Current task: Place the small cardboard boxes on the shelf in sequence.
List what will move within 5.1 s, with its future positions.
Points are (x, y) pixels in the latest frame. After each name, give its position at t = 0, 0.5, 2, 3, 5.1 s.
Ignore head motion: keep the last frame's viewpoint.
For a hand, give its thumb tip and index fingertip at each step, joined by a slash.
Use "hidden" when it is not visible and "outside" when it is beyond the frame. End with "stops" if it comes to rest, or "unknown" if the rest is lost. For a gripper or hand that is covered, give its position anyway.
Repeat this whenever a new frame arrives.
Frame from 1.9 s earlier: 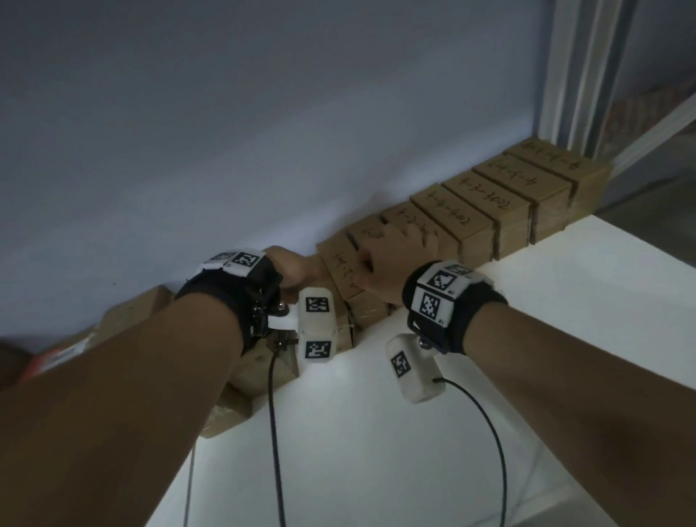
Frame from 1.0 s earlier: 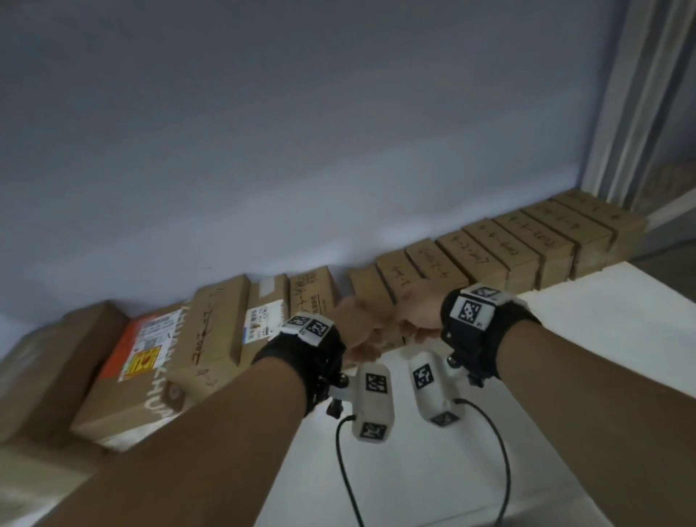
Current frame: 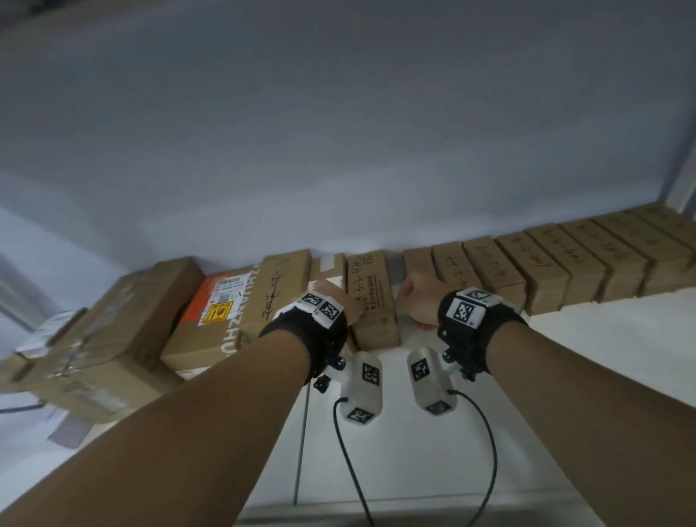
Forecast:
narrow cardboard box with white and blue label: (328, 283) (336, 292) (343, 301) stops
small cardboard box with printed text: (372, 297) (381, 299) (389, 287) stops
left hand: (363, 303)/(347, 311) (368, 317)/(339, 306) (239, 286)/(235, 294) (194, 347)/(190, 338) (37, 423)/(59, 427)
right hand: (394, 301)/(400, 299) (404, 300)/(406, 299) (351, 263)/(354, 270) (248, 308)/(256, 312) (104, 361)/(141, 337)

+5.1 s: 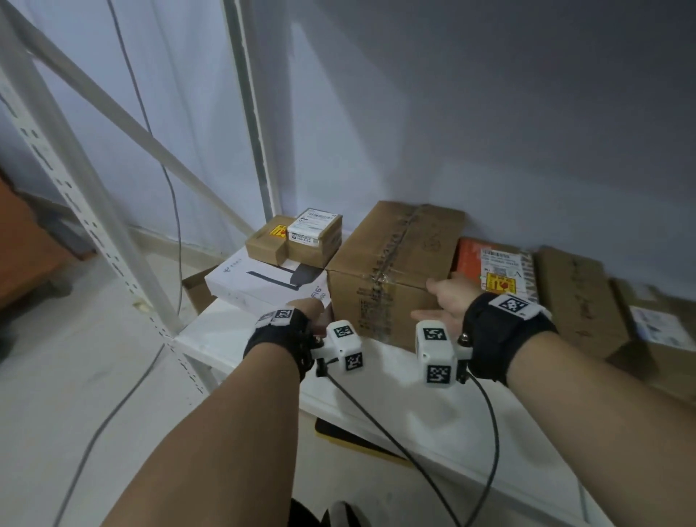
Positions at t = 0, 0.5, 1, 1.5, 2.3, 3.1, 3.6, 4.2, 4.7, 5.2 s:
left hand: (320, 307)/(323, 316) (364, 241)/(331, 230) (549, 306)/(517, 279) (540, 325)/(502, 281) (614, 353)/(618, 314) (610, 353)/(614, 312) (659, 364)/(652, 322) outside outside/(695, 317) (524, 297)/(500, 305)
right hand: (422, 286)/(437, 276) (452, 289)/(454, 269) (592, 324)/(596, 335) (594, 330)/(594, 320) (674, 359)/(690, 329) (674, 372)/(693, 365) outside outside outside (683, 306)/(660, 301)

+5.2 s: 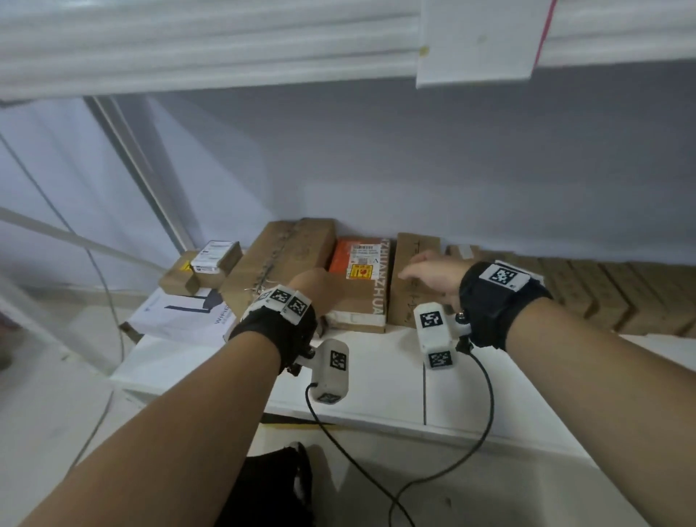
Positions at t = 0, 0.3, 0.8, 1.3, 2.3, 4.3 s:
medium brown box with handwritten numbers and a shipping label on one side: (414, 277) (414, 277) (412, 275) (416, 270) (402, 267) (418, 282)
left hand: (336, 286)/(328, 294) (352, 294)/(330, 293) (370, 290)/(354, 280) (367, 280)/(367, 292) (364, 252)/(397, 271) (396, 301)/(394, 304)
right hand: (406, 273)/(411, 270) (421, 288)/(426, 294) (387, 283)/(429, 266) (400, 268)/(436, 262) (481, 249)/(460, 267) (425, 315)/(419, 307)

